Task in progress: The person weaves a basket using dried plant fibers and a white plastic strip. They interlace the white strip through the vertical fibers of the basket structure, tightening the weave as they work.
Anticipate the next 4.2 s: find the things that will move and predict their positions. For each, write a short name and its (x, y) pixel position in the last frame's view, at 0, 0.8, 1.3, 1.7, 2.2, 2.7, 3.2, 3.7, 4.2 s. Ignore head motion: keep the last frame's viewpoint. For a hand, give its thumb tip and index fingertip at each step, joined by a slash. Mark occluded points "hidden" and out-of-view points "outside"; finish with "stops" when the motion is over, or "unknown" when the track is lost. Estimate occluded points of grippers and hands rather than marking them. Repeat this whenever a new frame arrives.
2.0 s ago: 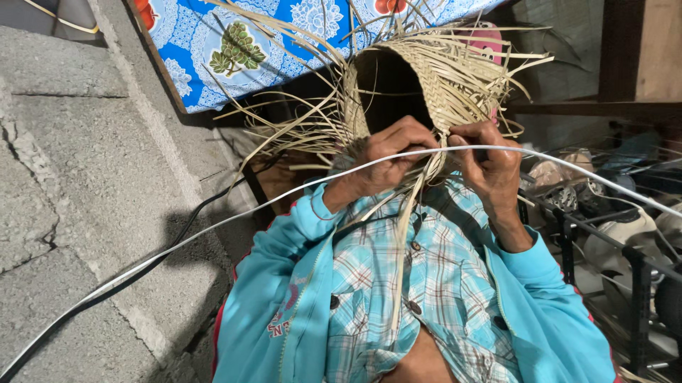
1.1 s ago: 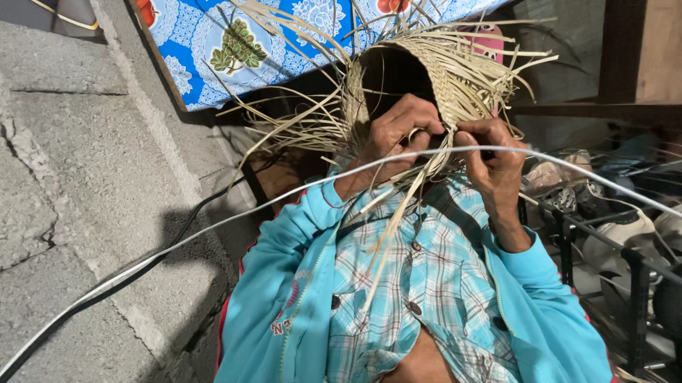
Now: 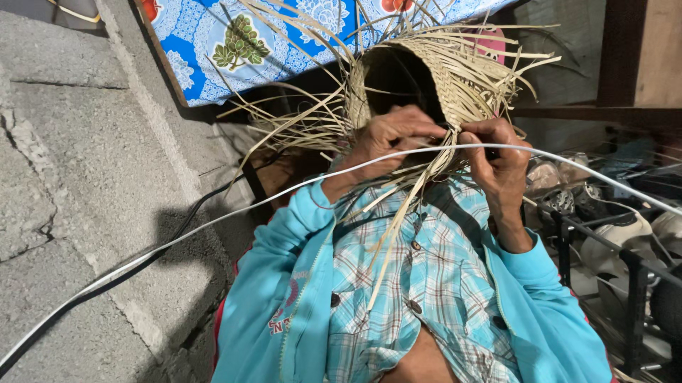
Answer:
left hand: (430, 142)/(441, 133) (436, 138)/(437, 135) (432, 140)/(432, 139) (432, 140)/(432, 140) (446, 134)/(442, 106) (436, 143)/(437, 151) (439, 152)/(449, 155) (430, 136)/(426, 152) (437, 153)/(435, 151)
right hand: (464, 133)/(467, 131) (457, 141)/(460, 135) (452, 144)/(457, 139) (453, 145)/(456, 140) (450, 158)/(447, 145) (462, 158)/(447, 137) (476, 176)/(450, 147) (556, 189)/(549, 168) (485, 170)/(464, 146)

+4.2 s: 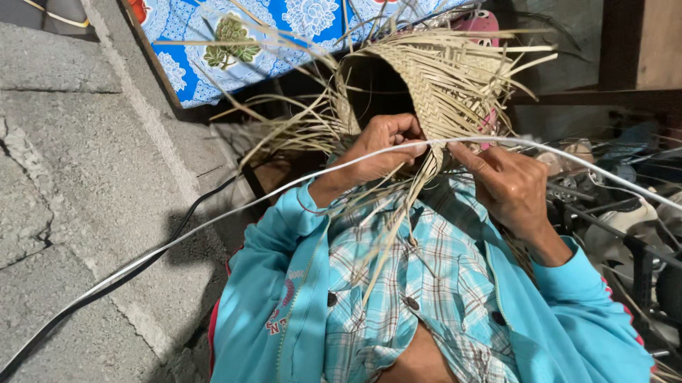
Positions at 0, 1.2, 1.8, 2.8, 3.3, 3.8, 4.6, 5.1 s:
left hand: (427, 148)/(426, 146) (424, 134)/(434, 141) (425, 132)/(424, 145) (413, 145)/(409, 146) (414, 137)/(416, 133) (420, 140)/(416, 131) (417, 144)/(428, 133) (429, 137)/(426, 129)
right hand: (477, 164)/(453, 140) (454, 163)/(437, 137) (447, 158)/(434, 136) (455, 147)/(446, 133) (447, 143)/(444, 137) (445, 143)/(444, 137) (446, 141)/(445, 132) (445, 140)/(447, 131)

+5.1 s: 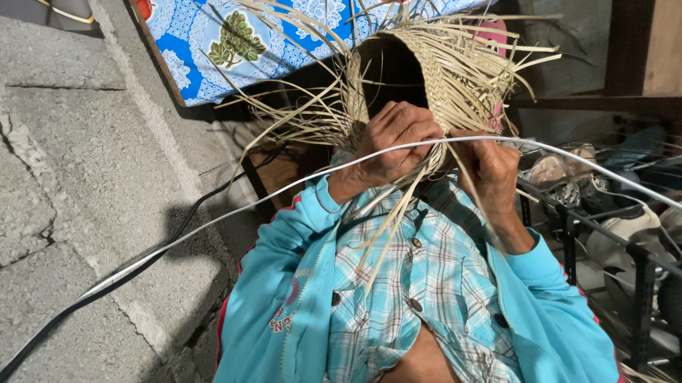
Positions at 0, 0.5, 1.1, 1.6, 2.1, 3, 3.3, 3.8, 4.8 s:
left hand: (438, 138)/(436, 129) (435, 140)/(437, 132) (444, 217)/(442, 205) (422, 141)/(421, 139) (421, 141)/(419, 137) (421, 135)/(419, 136) (423, 137)/(419, 138) (421, 136)/(419, 134) (428, 144)/(431, 146)
right hand: (453, 141)/(455, 132) (454, 139)/(454, 131) (450, 141)/(451, 136) (451, 142)/(453, 135) (443, 142)/(443, 133) (445, 141)/(444, 134) (445, 143)/(443, 139) (444, 141)/(443, 134) (458, 166)/(436, 139)

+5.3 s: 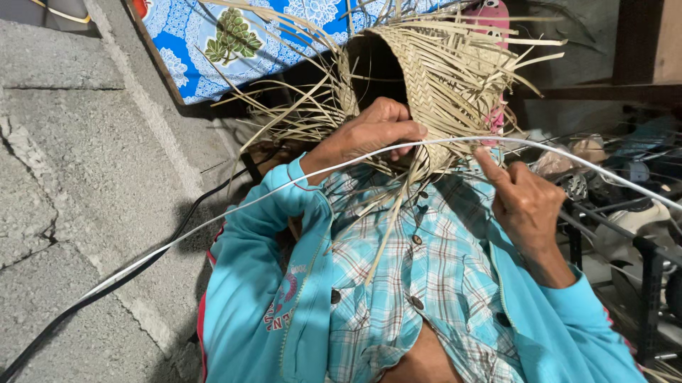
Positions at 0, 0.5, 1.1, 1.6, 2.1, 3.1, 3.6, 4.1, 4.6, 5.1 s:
left hand: (424, 130)/(420, 146) (425, 133)/(420, 149) (423, 135)/(423, 148) (426, 142)/(426, 148) (426, 133)/(427, 143) (438, 118)/(435, 133) (433, 121)/(427, 135) (447, 151)/(441, 145) (436, 134)/(428, 134) (433, 131)/(429, 141)
right hand: (504, 171)/(480, 148) (527, 191)/(503, 159) (529, 192)/(517, 161) (532, 193)/(518, 161) (533, 192)/(516, 162) (523, 187)/(507, 160) (533, 188)/(519, 160) (536, 196)/(527, 166) (517, 208)/(500, 185) (490, 166)/(474, 144)

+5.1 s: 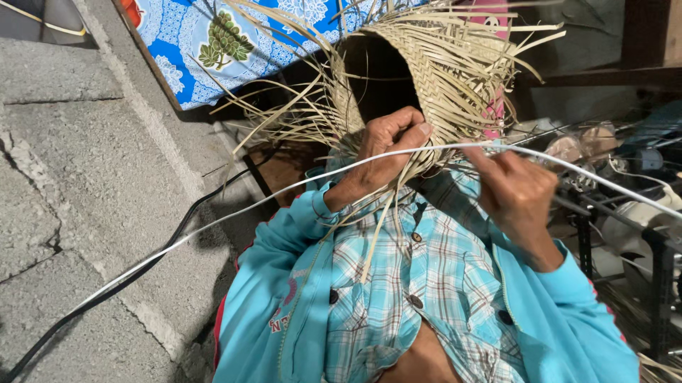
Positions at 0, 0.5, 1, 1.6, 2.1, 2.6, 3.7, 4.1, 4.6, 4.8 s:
left hand: (428, 128)/(425, 138) (433, 127)/(424, 138) (424, 123)/(414, 137) (424, 120)/(423, 134) (423, 135)/(428, 123) (413, 144)/(419, 134) (423, 133)/(418, 137) (423, 140)/(428, 124) (422, 134)/(422, 123) (421, 130)/(420, 122)
right hand: (489, 161)/(472, 139) (462, 156)/(444, 133) (453, 154)/(435, 129) (446, 139)/(442, 130) (446, 133)/(447, 127) stops

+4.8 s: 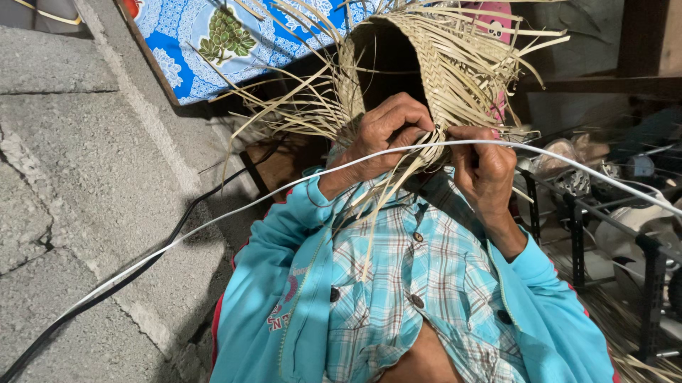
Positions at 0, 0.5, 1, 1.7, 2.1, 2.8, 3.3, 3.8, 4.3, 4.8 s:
left hand: (430, 131)/(429, 124) (420, 158)/(418, 147) (414, 141)/(414, 137) (418, 153)/(414, 148) (419, 133)/(418, 135) (130, 18)/outside (420, 122)/(431, 112) (420, 133)/(427, 121) (420, 146)/(419, 140) (414, 140)/(413, 138)

